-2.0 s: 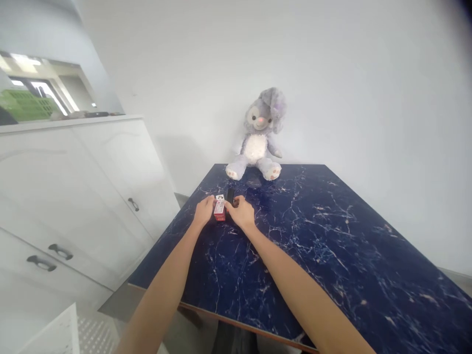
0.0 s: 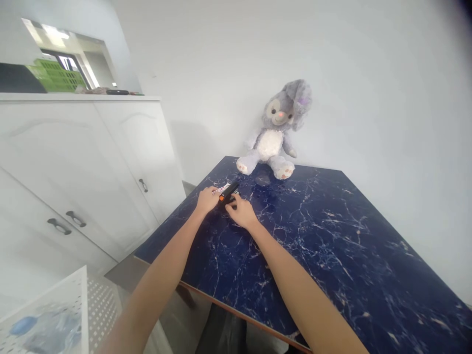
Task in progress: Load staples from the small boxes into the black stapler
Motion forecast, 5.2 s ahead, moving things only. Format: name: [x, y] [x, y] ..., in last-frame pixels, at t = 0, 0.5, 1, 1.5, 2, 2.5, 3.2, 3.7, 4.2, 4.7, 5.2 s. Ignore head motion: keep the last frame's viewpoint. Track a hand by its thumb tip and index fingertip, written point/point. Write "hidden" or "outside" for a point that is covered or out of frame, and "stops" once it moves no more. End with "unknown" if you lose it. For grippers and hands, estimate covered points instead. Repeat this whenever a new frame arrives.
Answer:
red and white staple box: [218, 192] [219, 186] [212, 193] [216, 192] [206, 193] hidden hidden hidden hidden hidden hidden
red and white staple box: hidden hidden hidden hidden [238, 198] [229, 190] [213, 191] [215, 190] [215, 190] [216, 183] [228, 193]
left hand: [217, 192]/[219, 191] [216, 184]/[216, 182] [210, 191]/[210, 191] [216, 191]/[218, 190] [235, 195]/[240, 191] [224, 186]/[224, 183] [210, 190]/[208, 190] [216, 198]/[215, 200] [218, 202]/[214, 200] [212, 186]/[214, 182] [224, 189]/[229, 187]
right hand: [228, 206]/[229, 196] [233, 198]/[234, 191] [230, 206]/[226, 205] [231, 205]/[226, 205] [234, 200]/[235, 190] [232, 197]/[235, 189] [235, 198]/[234, 192] [235, 195]/[232, 201] [235, 195]/[231, 202] [233, 197]/[233, 192] [231, 200]/[230, 191]

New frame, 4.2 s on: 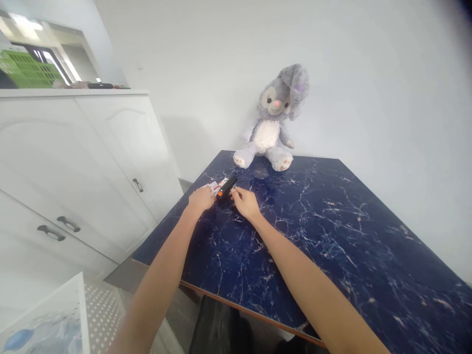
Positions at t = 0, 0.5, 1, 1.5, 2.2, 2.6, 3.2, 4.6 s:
red and white staple box: [212, 186] [213, 178] [226, 188] [223, 189] [221, 183] [218, 181] stops
left hand: [217, 198]/[213, 196] [209, 182]/[211, 178] [222, 184]/[227, 182] [219, 187]/[221, 183] [215, 179]/[215, 175] [219, 182]/[215, 173] [220, 183]/[214, 173] [217, 182]/[215, 178]
right hand: [233, 190]/[230, 197] [232, 192]/[231, 186] [229, 195]/[229, 186] [227, 195]/[230, 184] [229, 192]/[234, 185] [231, 193]/[230, 185] [235, 192]/[232, 186] [231, 195]/[230, 193]

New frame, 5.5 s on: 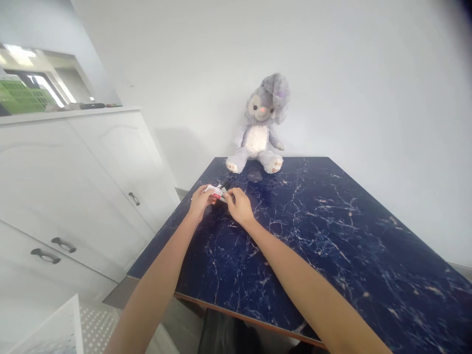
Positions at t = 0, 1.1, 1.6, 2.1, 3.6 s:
right hand: [228, 194]/[227, 197] [235, 192]/[241, 188] [238, 189]/[238, 191] [238, 187]/[240, 198] [231, 192]/[234, 201]

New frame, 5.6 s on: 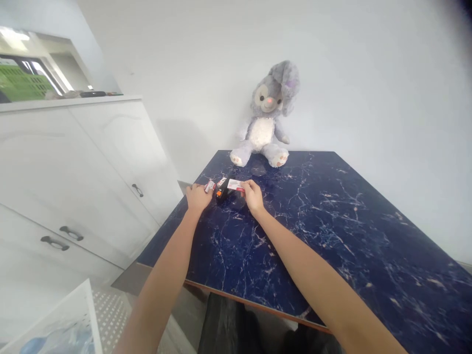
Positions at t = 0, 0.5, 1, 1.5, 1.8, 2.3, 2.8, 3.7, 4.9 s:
red and white staple box: [235, 185] [209, 204] [208, 195] [208, 195] [208, 195] [208, 195] hidden hidden hidden
red and white staple box: [209, 186] [198, 180] [187, 174] [191, 174] [195, 172] [203, 172] [232, 186] [232, 188] [236, 186]
right hand: [243, 180]/[242, 188] [211, 198]/[209, 199] [202, 217]/[207, 210] [205, 215]/[209, 210] [210, 210]/[213, 209] [213, 203]/[214, 199] [238, 180]/[234, 186] [237, 181]/[234, 187] [242, 179]/[239, 185]

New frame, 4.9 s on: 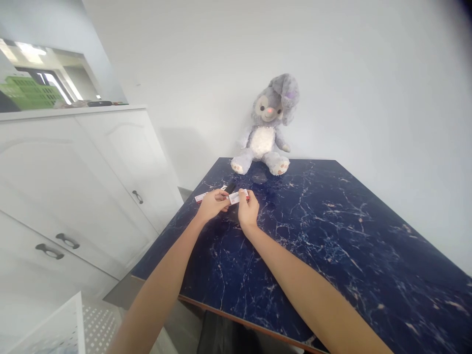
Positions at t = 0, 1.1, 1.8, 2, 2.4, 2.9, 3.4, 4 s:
red and white staple box: [237, 197] [242, 195] [241, 195] [241, 195] [236, 193] [236, 195] [233, 193] [213, 193]
left hand: [233, 200]/[229, 197] [226, 197]/[229, 189] [230, 198]/[228, 192] [231, 196]/[226, 197] [225, 191]/[223, 189] [227, 193]/[227, 190] [229, 191]/[228, 187] [220, 194]/[217, 191]

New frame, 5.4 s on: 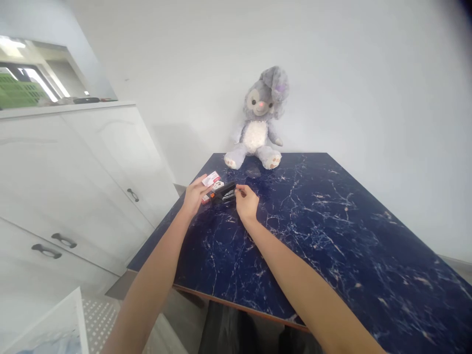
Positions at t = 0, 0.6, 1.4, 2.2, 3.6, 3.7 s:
red and white staple box: [211, 180] [222, 185] [237, 203] [244, 199] stops
left hand: [210, 186]/[209, 176] [217, 188]/[217, 182] [229, 193]/[231, 187] [239, 205]/[242, 194] stops
right hand: [239, 191]/[237, 188] [241, 189]/[240, 188] [241, 208]/[240, 209] [247, 201]/[245, 203] [258, 195]/[257, 193] [260, 195]/[256, 193]

